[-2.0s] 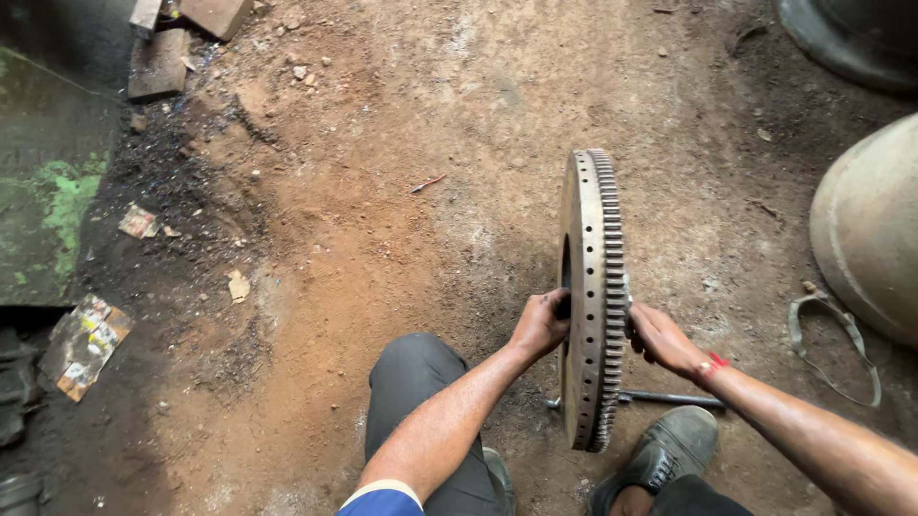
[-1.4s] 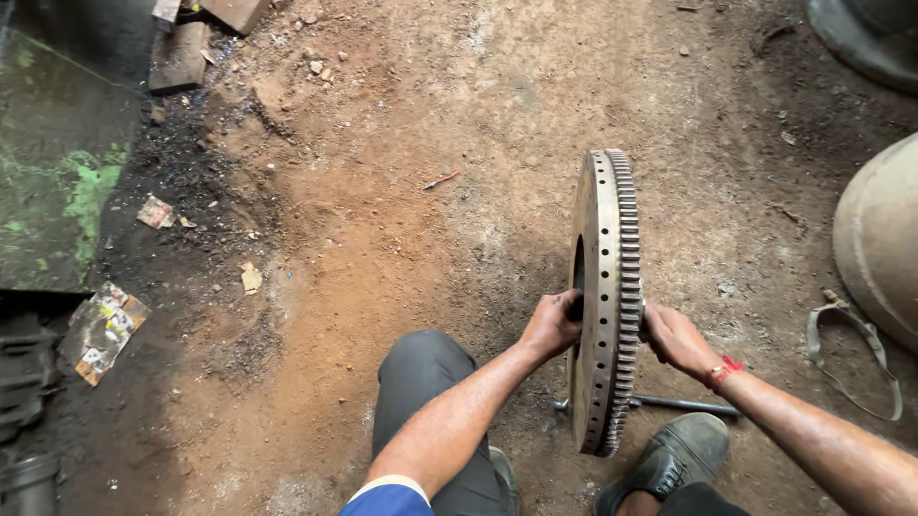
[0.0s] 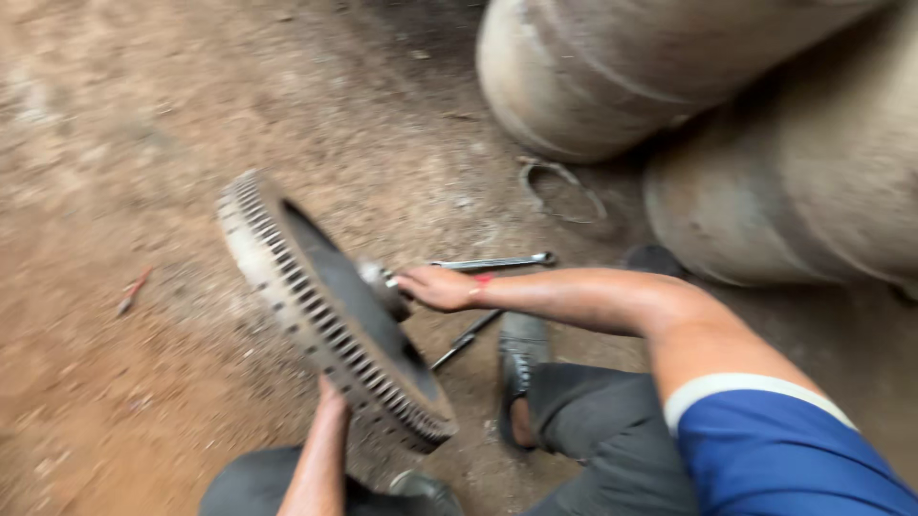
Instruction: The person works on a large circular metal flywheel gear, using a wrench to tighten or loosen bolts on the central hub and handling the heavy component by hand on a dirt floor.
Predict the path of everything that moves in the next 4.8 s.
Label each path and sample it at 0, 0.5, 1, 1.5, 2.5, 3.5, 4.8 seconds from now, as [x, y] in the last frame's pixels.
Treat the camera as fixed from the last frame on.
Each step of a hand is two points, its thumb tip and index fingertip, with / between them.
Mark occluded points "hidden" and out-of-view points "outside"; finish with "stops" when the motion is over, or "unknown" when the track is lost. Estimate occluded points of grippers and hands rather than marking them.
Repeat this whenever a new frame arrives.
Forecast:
large toothed metal flywheel: [339, 308] [328, 311] [347, 306] [297, 318] [340, 307] [345, 317] [369, 323]
left hand: [337, 342]/[357, 337] [333, 342]/[352, 339] [334, 343]/[353, 340] [347, 334]/[363, 332] [342, 341]/[353, 334] [343, 336]/[352, 326] [364, 345]/[344, 334]
right hand: [399, 284]/[402, 285] [401, 287]/[404, 293] [417, 278]/[419, 284] [381, 304]/[383, 304] [404, 290]/[405, 289] [409, 299]/[413, 294] [403, 308]/[411, 318]

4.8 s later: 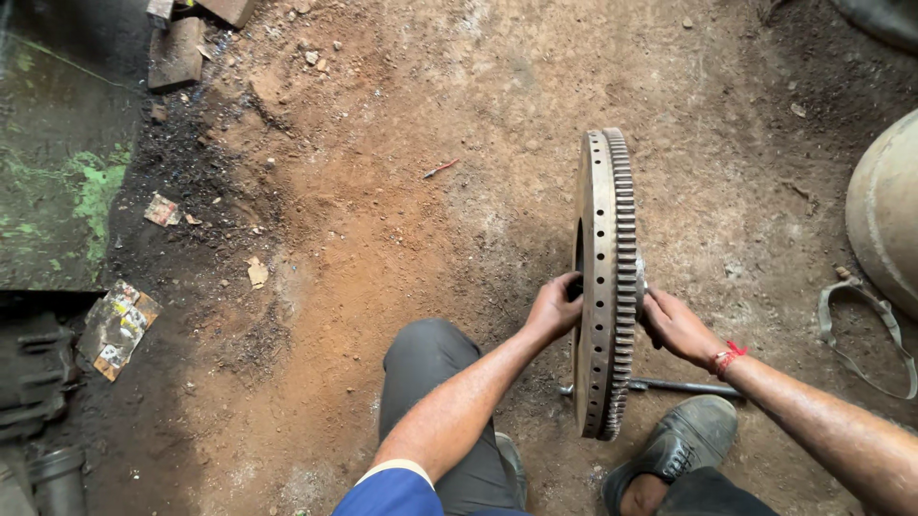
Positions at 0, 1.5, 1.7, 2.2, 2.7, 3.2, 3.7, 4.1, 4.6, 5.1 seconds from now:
large toothed metal flywheel: [607, 284] [608, 283] [608, 283] [605, 278] [590, 248] [588, 250] [589, 256] [600, 267] [599, 262] [590, 233]
left hand: [593, 296]/[578, 274] [600, 300]/[601, 279] [601, 301]/[598, 288] [599, 299]/[602, 289] [563, 279]/[571, 280] [567, 282]/[572, 278] [596, 303]/[598, 291] [598, 304]/[603, 299] [598, 289]/[593, 290] [581, 278]/[594, 286]
right hand: [645, 297]/[639, 310] [654, 287]/[645, 301] [649, 290]/[645, 303] [656, 287]/[652, 308] [671, 275]/[663, 290] [665, 289]/[662, 287] [654, 292]/[652, 278] [655, 290]/[651, 292] [657, 293]/[659, 289] [662, 277]/[658, 282]

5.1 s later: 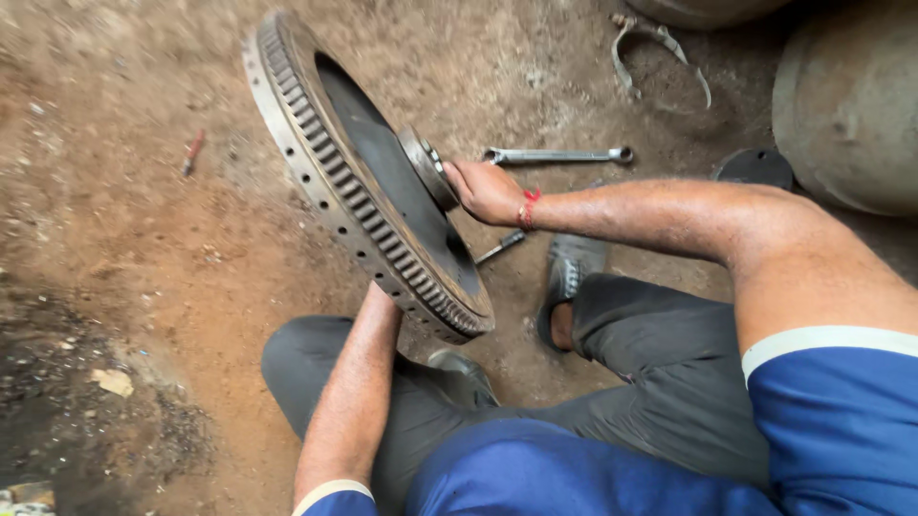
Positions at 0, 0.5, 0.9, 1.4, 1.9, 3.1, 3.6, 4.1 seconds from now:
large toothed metal flywheel: [369, 179] [376, 181] [372, 186] [375, 186] [405, 189] [278, 239] [296, 231] [303, 231]
long dark-handled wrench: [509, 241] [509, 241] [509, 241] [528, 234] [525, 228] [354, 230] [392, 246] [407, 288]
left hand: [399, 220]/[418, 215] [388, 220]/[403, 217] [396, 223]/[411, 221] [390, 223]/[406, 221] [419, 231]/[411, 216] [356, 222]/[354, 215] [398, 221]/[396, 207] [417, 216]/[411, 206]
right hand: [447, 175]/[453, 178] [520, 175]/[528, 167] [545, 197]/[542, 193] [534, 231]/[535, 225] [554, 216]/[558, 200] [321, 243]/[256, 168] [328, 230]/[272, 169] [332, 233]/[282, 169]

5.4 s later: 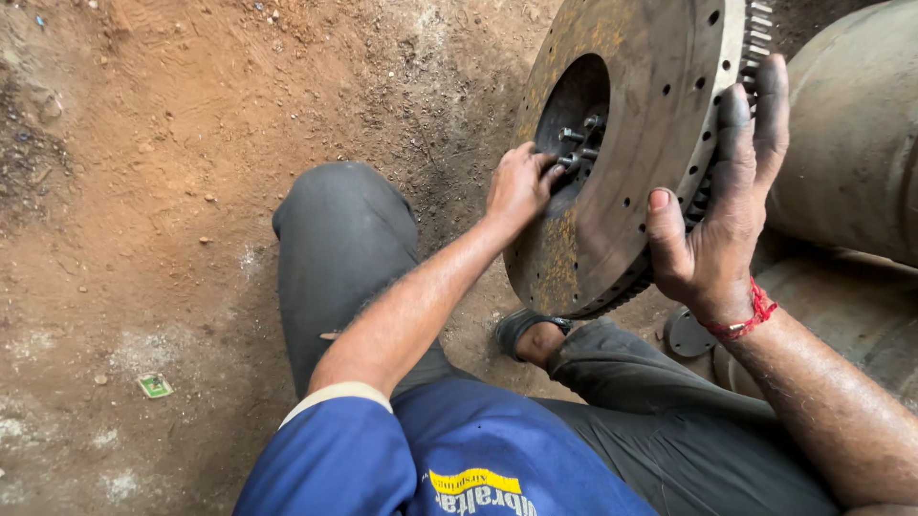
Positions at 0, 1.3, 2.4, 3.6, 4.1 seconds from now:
large toothed metal flywheel: [631, 136] [520, 107] [526, 96] [582, 158] [687, 182]
shiny silver ring wrench: hidden [595, 228] [541, 225] [580, 294] [602, 262]
long dark-handled wrench: [545, 169] hidden hidden hidden [553, 238]
left hand: [559, 177]/[551, 164] [471, 174]/[474, 190] [482, 169]/[488, 191] [539, 163]/[529, 138] [687, 62]/[674, 41]
right hand: [654, 192]/[736, 101] [626, 235]/[632, 239] [579, 234]/[589, 228] [574, 312]/[576, 315] [612, 318]/[609, 327]

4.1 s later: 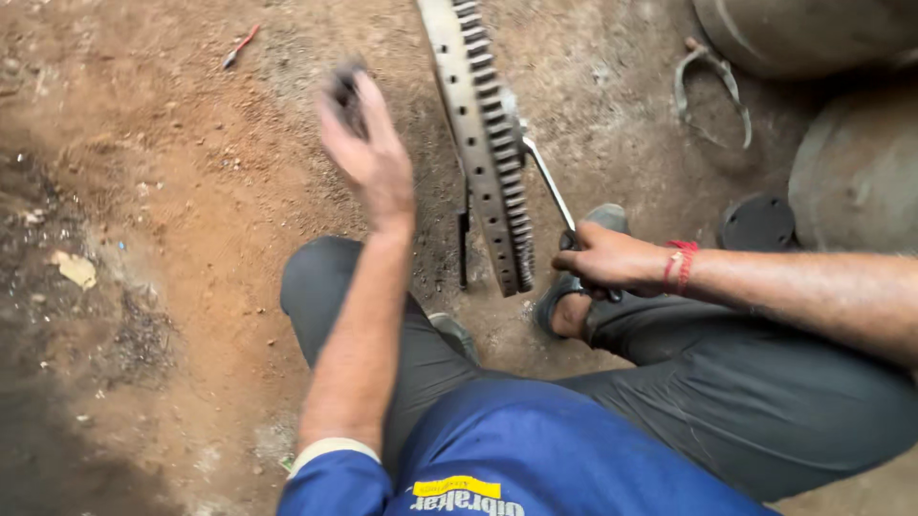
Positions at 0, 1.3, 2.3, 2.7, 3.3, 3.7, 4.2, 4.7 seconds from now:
large toothed metal flywheel: [480, 136] outside outside outside [467, 1] [467, 8] [468, 2] outside
shiny silver ring wrench: [565, 215] [559, 202] [584, 151] [582, 136] [577, 123] [577, 117] [573, 125] outside
left hand: [383, 84]/[381, 74] outside outside outside outside outside outside outside
right hand: [554, 261]/[567, 269] [569, 204]/[568, 244] [601, 164]/[600, 154] [593, 146]/[609, 148] [593, 132]/[605, 127] [595, 126]/[607, 117] [578, 131]/[602, 129] outside/[551, 11]

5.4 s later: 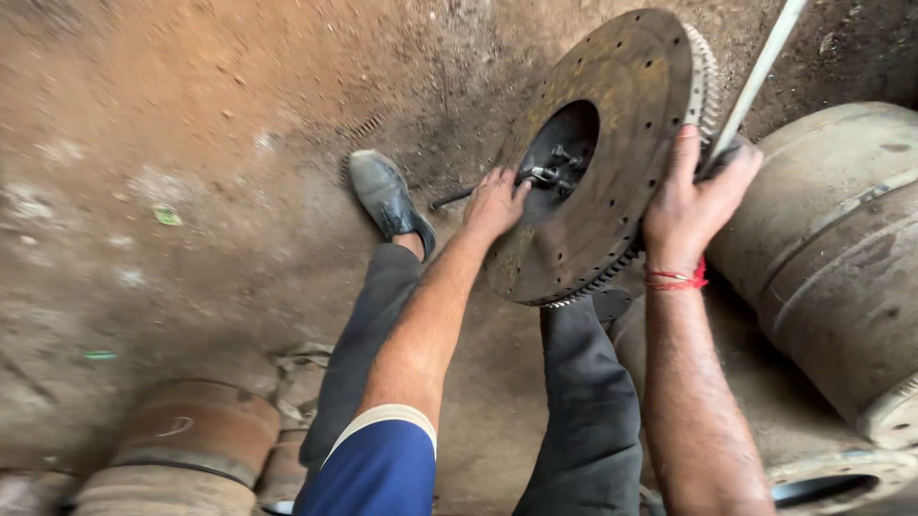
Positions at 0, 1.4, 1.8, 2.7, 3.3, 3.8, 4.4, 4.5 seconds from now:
large toothed metal flywheel: [605, 158] [613, 153] [611, 152] [602, 153] [615, 156] [650, 146] [674, 159] [672, 158]
shiny silver ring wrench: [753, 79] [763, 95] [770, 97] [748, 99] [683, 66] [690, 70] [622, 246] [588, 238]
long dark-handled wrench: [491, 186] [534, 172] [531, 170] [521, 171] hidden hidden hidden hidden
left hand: [527, 184]/[511, 162] [551, 177]/[556, 151] [593, 168]/[597, 151] [577, 174]/[583, 156] [594, 136]/[597, 123] [652, 152]/[632, 122] [661, 190]/[686, 124] [659, 190]/[686, 125]
right hand: [689, 132]/[707, 144] [716, 135]/[719, 134] [723, 137]/[722, 137] [698, 144]/[700, 144] [646, 140]/[665, 137] [663, 144]/[669, 141] [598, 267]/[593, 262] [569, 266]/[571, 259]

